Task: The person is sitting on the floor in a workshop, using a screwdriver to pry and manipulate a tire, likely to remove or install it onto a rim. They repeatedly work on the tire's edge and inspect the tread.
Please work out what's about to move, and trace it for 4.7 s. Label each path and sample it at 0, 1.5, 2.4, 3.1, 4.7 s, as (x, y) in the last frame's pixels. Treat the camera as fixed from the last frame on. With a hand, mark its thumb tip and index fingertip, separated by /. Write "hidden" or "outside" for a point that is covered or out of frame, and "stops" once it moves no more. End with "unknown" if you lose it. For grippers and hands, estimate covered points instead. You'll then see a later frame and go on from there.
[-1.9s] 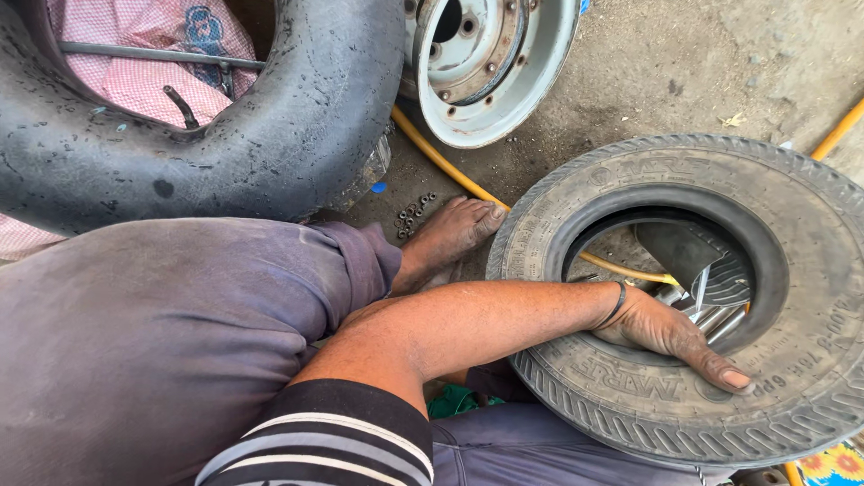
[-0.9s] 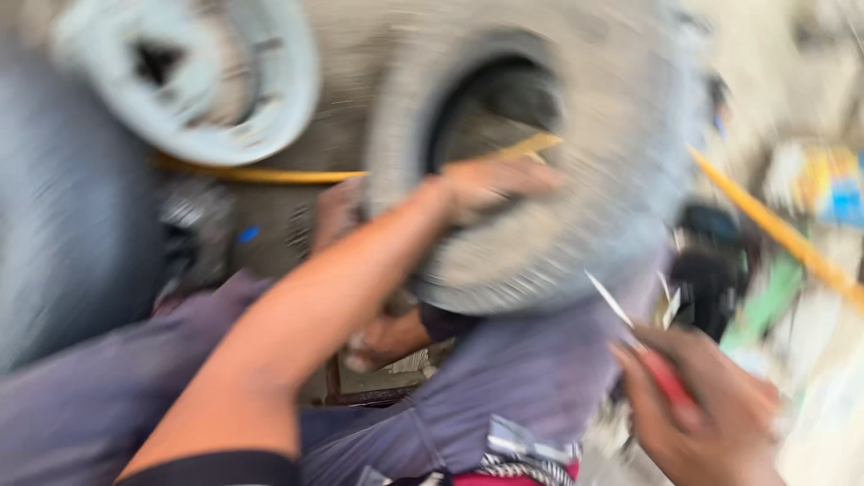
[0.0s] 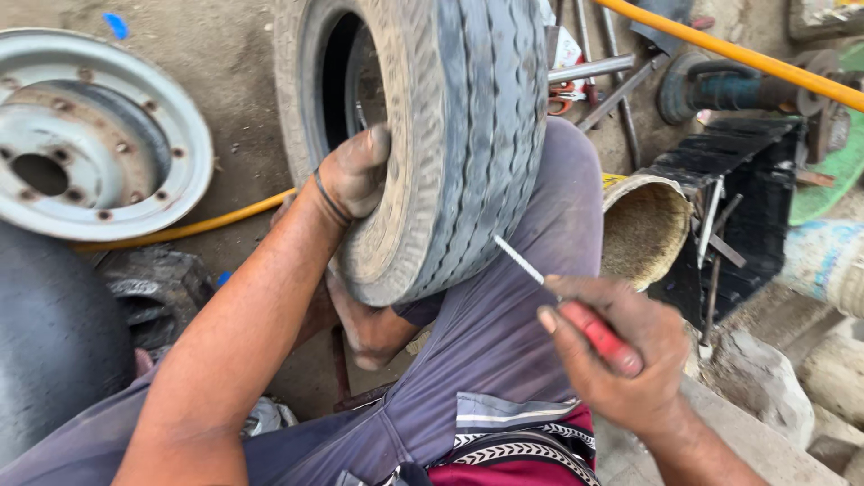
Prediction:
black treaded tire: (412, 135) (195, 81) (280, 57) (186, 170) (294, 294)
red-handled screwdriver: (570, 308) (357, 189) hidden (320, 230) hidden
left hand: (371, 140)/(447, 132) (65, 64)/(108, 2) (341, 190)/(106, 16) (181, 208)/outside outside
right hand: (544, 311)/(555, 283) (344, 153)/(356, 129) (325, 181)/(317, 161) (333, 140)/(358, 69) (427, 225)/(536, 193)

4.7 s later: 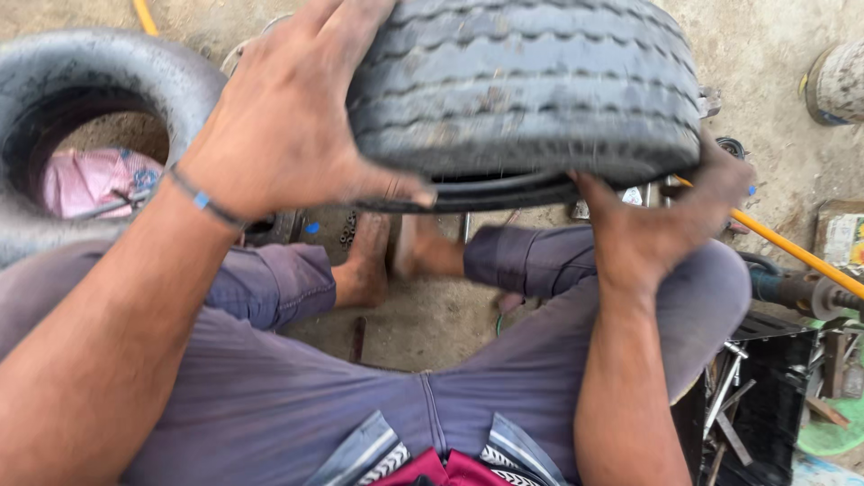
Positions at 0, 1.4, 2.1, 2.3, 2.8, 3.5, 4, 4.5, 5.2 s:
black treaded tire: (520, 101) (455, 84) (435, 52) (437, 48) (470, 72) (489, 79) (485, 85) (485, 90) (493, 84)
left hand: (415, 192)/outside (425, 130)/outside (413, 83)/outside (426, 79)/outside (426, 88)/outside (401, 113)/outside (396, 127)/outside (383, 129)/outside (391, 130)/outside

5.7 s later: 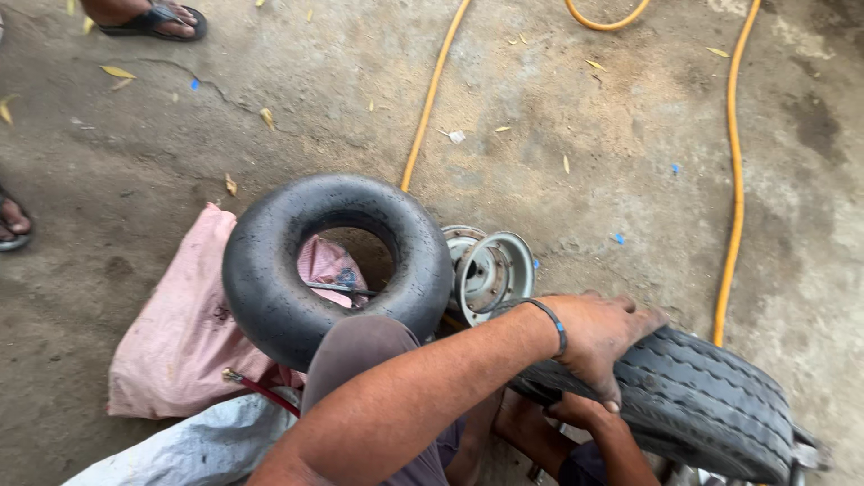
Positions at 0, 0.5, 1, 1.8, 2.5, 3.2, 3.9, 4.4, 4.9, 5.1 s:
black treaded tire: (651, 392) (658, 397) (660, 386) (664, 376) (655, 364) (649, 355) stops
left hand: (603, 410)/(662, 318) (596, 407)/(661, 317) (627, 415)/(680, 314) (640, 386)/(653, 293) (630, 374)/(655, 276) (626, 361)/(648, 265) (623, 357)/(647, 264) (628, 360)/(650, 261) (619, 358)/(644, 263) (618, 355)/(647, 260)
right hand: (525, 405)/(525, 364) (521, 400)/(521, 363) (523, 396)/(527, 358) (532, 403)/(525, 356) (523, 403)/(531, 374) (517, 387)/(528, 345) (521, 370)/(531, 332) (517, 379)/(527, 338) (524, 399)/(535, 369) (518, 373)/(523, 335)

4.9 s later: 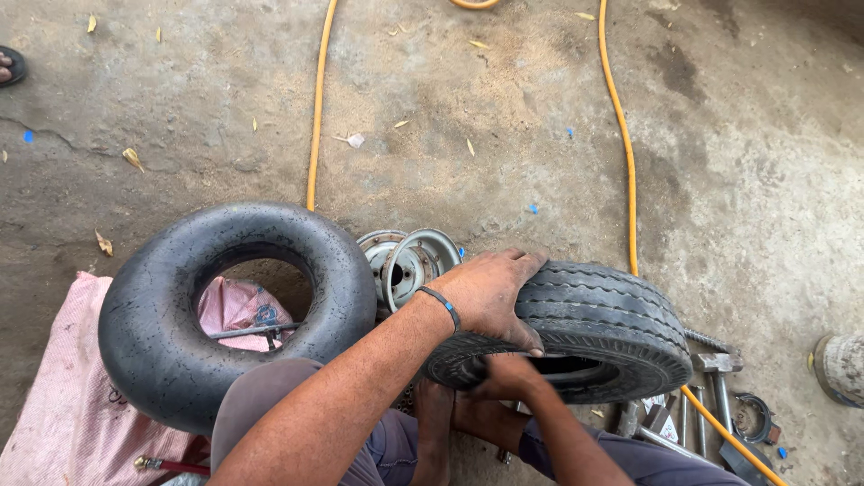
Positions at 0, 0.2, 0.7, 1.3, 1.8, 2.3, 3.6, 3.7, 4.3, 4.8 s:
left hand: (529, 355)/(537, 253) (528, 352)/(539, 250) (527, 352)/(538, 252) (522, 353)/(536, 253) (517, 354)/(528, 253) (511, 345)/(528, 249) (516, 343)/(528, 246) (519, 347)/(530, 246) stops
right hand: (466, 402)/(473, 367) (453, 381)/(453, 340) (455, 387)/(460, 355) (454, 375)/(454, 338) (462, 393)/(463, 361) (468, 401)/(468, 376) (479, 399)/(489, 379) (486, 403)/(502, 380) (483, 405)/(488, 380) (478, 400)/(475, 374)

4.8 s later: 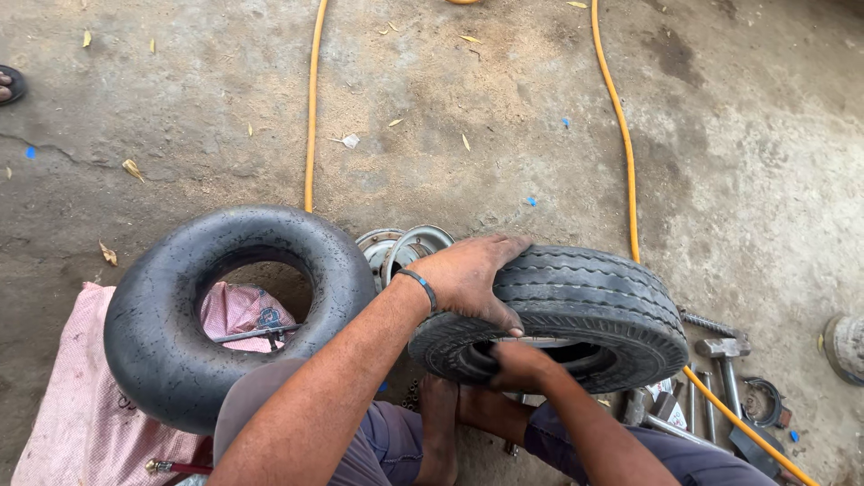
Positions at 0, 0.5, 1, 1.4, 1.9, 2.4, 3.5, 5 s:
black treaded tire: (551, 320) (551, 322) (528, 302) (544, 304) (524, 292) (522, 290) (537, 310) (535, 306)
left hand: (511, 334)/(523, 238) (512, 336)/(526, 237) (540, 331)/(541, 225) (539, 336)/(546, 225) (503, 298)/(524, 199) (502, 300)/(511, 201) (513, 334)/(538, 229) (513, 332)/(528, 228)
right hand: (477, 391)/(473, 366) (455, 365)/(457, 340) (515, 337)/(494, 310) (485, 385)/(478, 347) (451, 324)/(447, 302) (443, 367)/(442, 331) (472, 384)/(487, 361) (449, 377)/(448, 332)

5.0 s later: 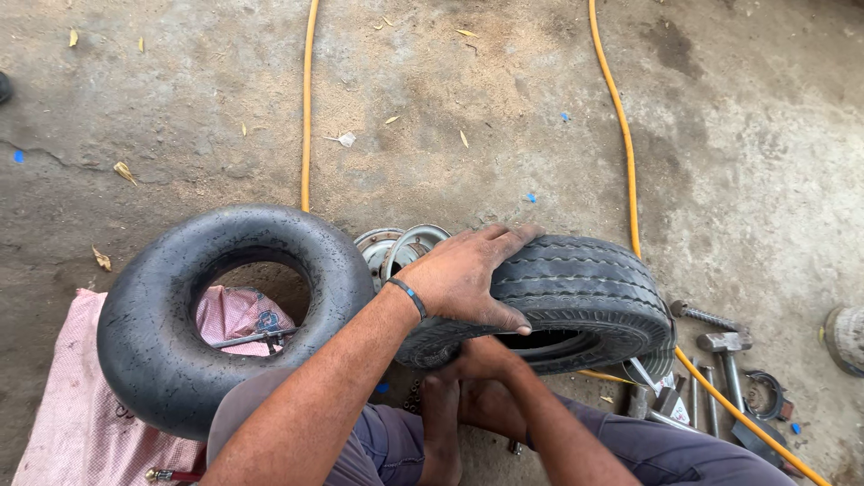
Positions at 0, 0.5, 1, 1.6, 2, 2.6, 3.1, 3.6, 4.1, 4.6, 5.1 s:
black treaded tire: (537, 305) (538, 309) (538, 308) (547, 313) (550, 321) (547, 325) (560, 318) (552, 298) (545, 299) (550, 303) (552, 300)
left hand: (515, 334)/(529, 227) (516, 339)/(533, 229) (513, 338)/(533, 227) (515, 355)/(537, 241) (514, 370)/(551, 252) (521, 372)/(561, 260) (536, 378)/(576, 258) (516, 334)/(543, 222) (500, 337)/(531, 223) (509, 342)/(535, 230) (504, 347)/(529, 228)
right hand: (451, 378)/(449, 332) (464, 388)/(465, 350) (460, 386)/(470, 356) (458, 397)/(456, 363) (446, 395)/(435, 364) (449, 394)/(440, 350) (485, 385)/(482, 325) (470, 374)/(469, 340) (464, 349)/(458, 319) (482, 390)/(490, 357) (484, 396)/(499, 368)

